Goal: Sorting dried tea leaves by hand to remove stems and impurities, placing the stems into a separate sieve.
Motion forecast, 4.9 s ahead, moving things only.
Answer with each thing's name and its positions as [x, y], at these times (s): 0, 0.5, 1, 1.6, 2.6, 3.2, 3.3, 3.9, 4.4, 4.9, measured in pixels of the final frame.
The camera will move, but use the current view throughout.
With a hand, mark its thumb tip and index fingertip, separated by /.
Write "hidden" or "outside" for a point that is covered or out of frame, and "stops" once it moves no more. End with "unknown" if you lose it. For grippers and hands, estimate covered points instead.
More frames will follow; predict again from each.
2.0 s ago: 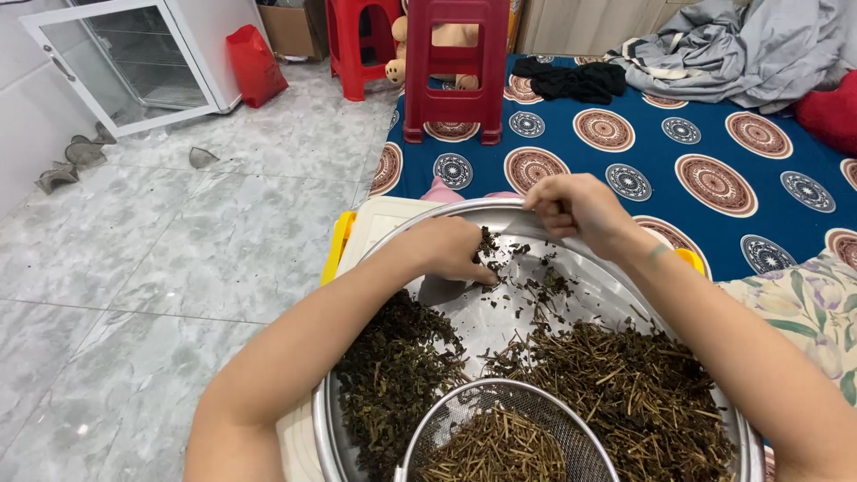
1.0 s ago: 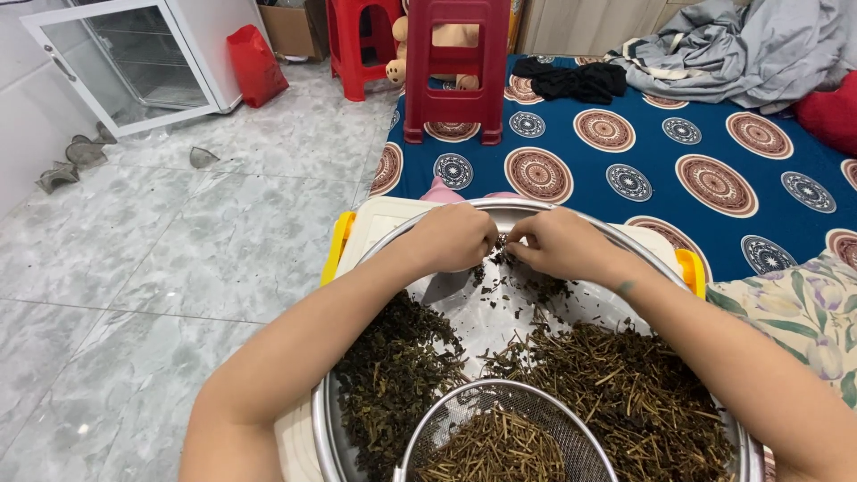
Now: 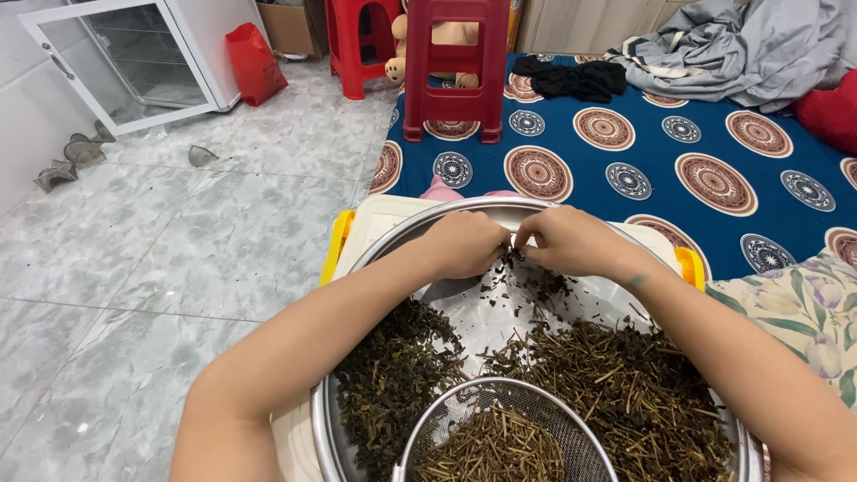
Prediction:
small clump of dark dried tea leaves: [510, 257] [515, 255] [515, 255] [517, 257] [523, 266] [539, 270] [543, 273] [543, 277] stops
left hand: [498, 247]/[495, 248] [500, 237]/[496, 230] [498, 224]/[502, 218] [501, 247]/[507, 246] [506, 269]/[502, 269] [517, 268]/[511, 261] [525, 272]/[524, 262] [532, 235]/[529, 237] [509, 273]/[510, 278] [527, 252]/[514, 244]
right hand: [526, 250]/[521, 250] [526, 233]/[519, 237] [516, 234]/[518, 236] [541, 182]/[523, 180] [528, 253]/[527, 263] [532, 233]/[534, 234] [533, 232]/[533, 231] [536, 222]/[534, 217] [535, 224]/[534, 220] [571, 274]/[572, 268]

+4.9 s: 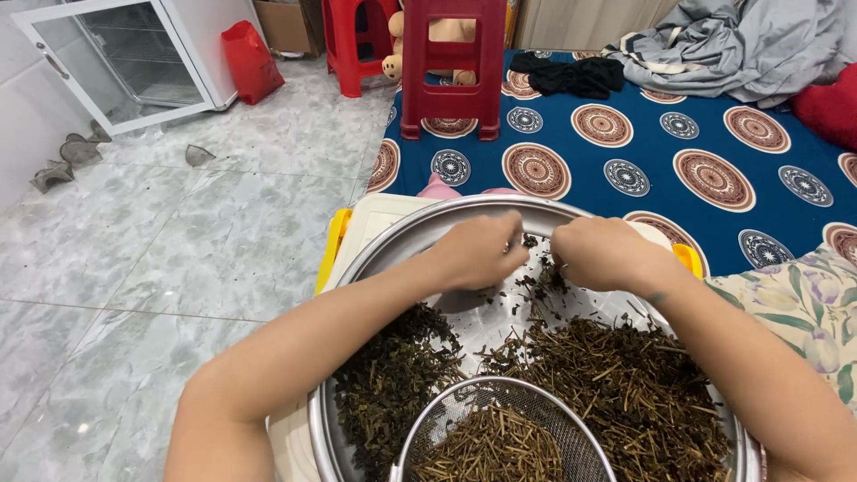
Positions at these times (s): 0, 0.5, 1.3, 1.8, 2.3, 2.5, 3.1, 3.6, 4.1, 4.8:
small clump of dark dried tea leaves: [542, 278] [539, 274] [538, 272] [532, 269] [487, 252] [487, 252] [487, 252] [476, 247] [481, 255] [495, 256]
left hand: [525, 250]/[512, 242] [498, 206]/[490, 217] [517, 203]/[498, 231] [516, 202]/[497, 231] [525, 203]/[502, 236] [509, 196]/[487, 225] [497, 168]/[470, 200] [460, 240]/[467, 236] [475, 237]/[484, 243] [480, 230]/[479, 228]
right hand: [569, 271]/[570, 265] [556, 265]/[566, 264] [559, 265]/[568, 254] [555, 249]/[565, 257] [502, 248]/[485, 243] [513, 238]/[497, 232] [478, 291]/[482, 288] [501, 252]/[493, 246] [510, 245]/[506, 244] [514, 237]/[507, 239]

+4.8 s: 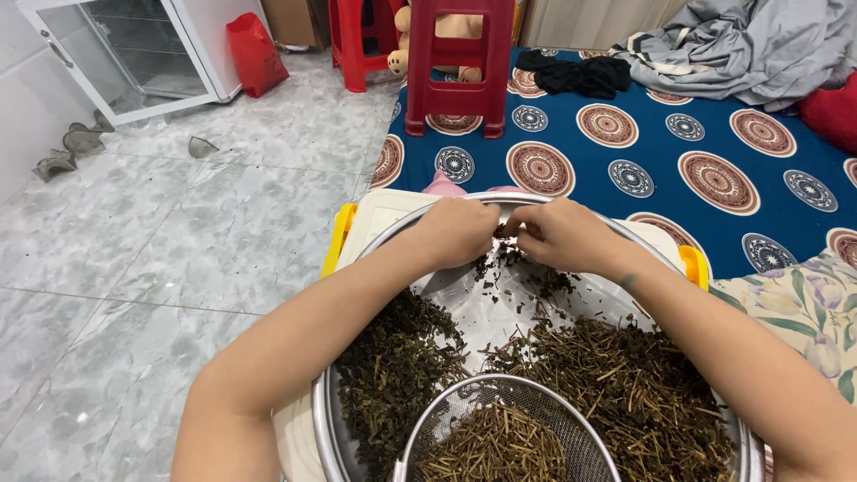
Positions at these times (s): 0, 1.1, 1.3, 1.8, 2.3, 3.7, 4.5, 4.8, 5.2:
left hand: [486, 228]/[484, 225] [486, 208]/[500, 220] [491, 224]/[495, 230] [482, 230]/[487, 233] [492, 234]/[491, 236] [497, 235]/[497, 235] [491, 236]/[494, 233] [497, 212]/[502, 211] [509, 203]/[513, 211]
right hand: [520, 235]/[513, 237] [526, 239]/[507, 228] [526, 238]/[507, 230] [526, 244]/[508, 239] [529, 237]/[515, 239] [537, 233]/[525, 233] [521, 239]/[523, 236] [509, 234]/[523, 227] [515, 213]/[516, 217]

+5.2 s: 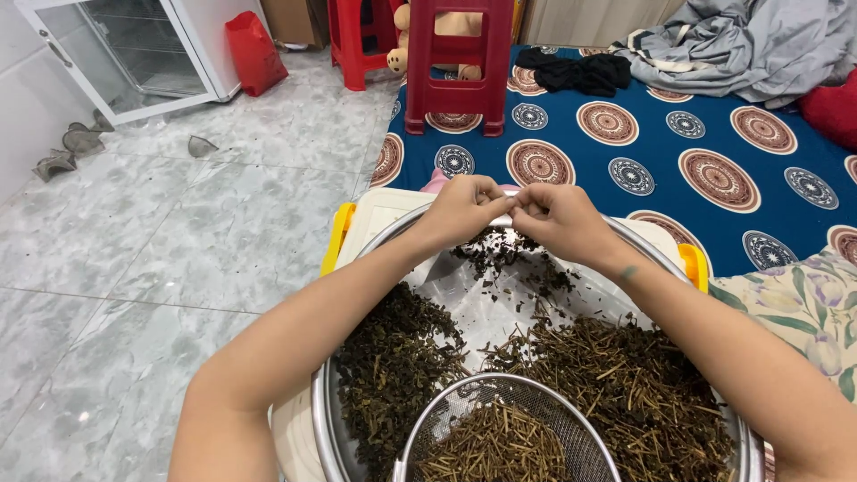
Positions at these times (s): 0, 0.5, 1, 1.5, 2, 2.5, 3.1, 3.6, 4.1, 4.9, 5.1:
left hand: [508, 203]/[512, 210] [484, 189]/[490, 199] [490, 201]/[488, 207] [493, 230]/[492, 224] [488, 233]/[483, 228] [504, 180]/[502, 191] [479, 207]/[458, 230] [464, 234]/[463, 228] [448, 237]/[447, 228] [472, 234]/[483, 248] [472, 241]/[483, 252]
right hand: [514, 213]/[515, 217] [506, 238]/[501, 233] [508, 224]/[511, 230] [516, 230]/[516, 229] [524, 232]/[516, 229] [515, 210]/[512, 205] [501, 226]/[486, 217] [491, 239]/[482, 228] [506, 240]/[506, 235] [522, 236]/[515, 237] [522, 236]/[513, 235]

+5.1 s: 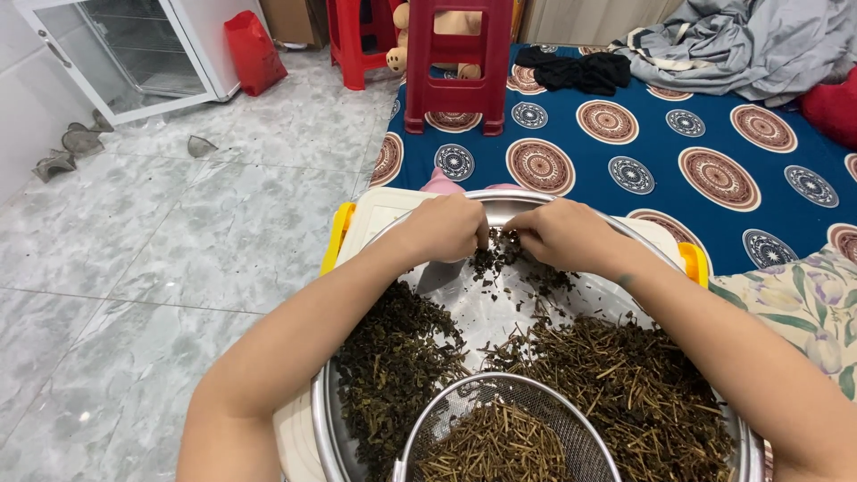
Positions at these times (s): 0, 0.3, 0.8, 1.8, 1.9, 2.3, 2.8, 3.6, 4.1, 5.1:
small clump of dark dried tea leaves: [497, 253] [496, 252] [498, 255] [499, 257] [499, 257] [493, 259] [491, 260] [504, 256] [499, 256] [514, 254]
left hand: [472, 239]/[483, 250] [478, 227]/[491, 237] [478, 228]/[490, 232] [504, 205]/[506, 223] [508, 193]/[507, 220] [493, 189]/[486, 219] [493, 194]/[486, 221] [495, 232]/[496, 230] [481, 197]/[486, 197] [497, 243]/[494, 242]
right hand: [523, 235]/[513, 233] [533, 232]/[522, 236] [519, 232]/[512, 229] [512, 214]/[511, 218] [509, 212]/[510, 211] [515, 233]/[512, 230] [525, 235]/[524, 234] [551, 163]/[570, 175] [537, 195]/[522, 192] [532, 227]/[526, 228]

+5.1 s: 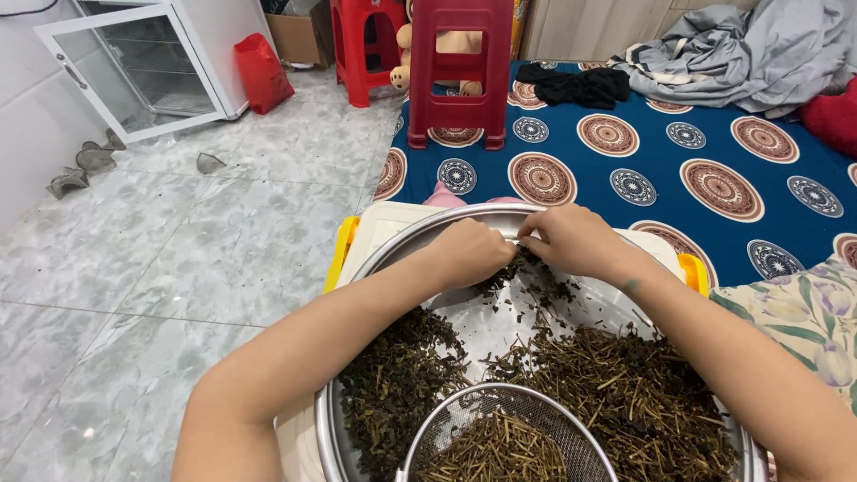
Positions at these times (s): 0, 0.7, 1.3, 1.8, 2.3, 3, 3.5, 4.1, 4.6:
small clump of dark dried tea leaves: [513, 266] [508, 272] [504, 265] [504, 265] [504, 265] [517, 262] [528, 258] stops
left hand: [496, 255]/[493, 254] [499, 250]/[494, 253] [484, 214]/[479, 215] [498, 199]/[497, 223] [522, 222]/[521, 227] [491, 259]/[491, 263] [493, 288]/[490, 294] [504, 275]/[503, 278] [506, 283]/[499, 287]
right hand: [530, 240]/[525, 240] [517, 244]/[531, 242] [525, 214]/[523, 217] [519, 210]/[514, 210] [523, 201]/[520, 201] [539, 206]/[526, 203] [536, 205]/[524, 201] stops

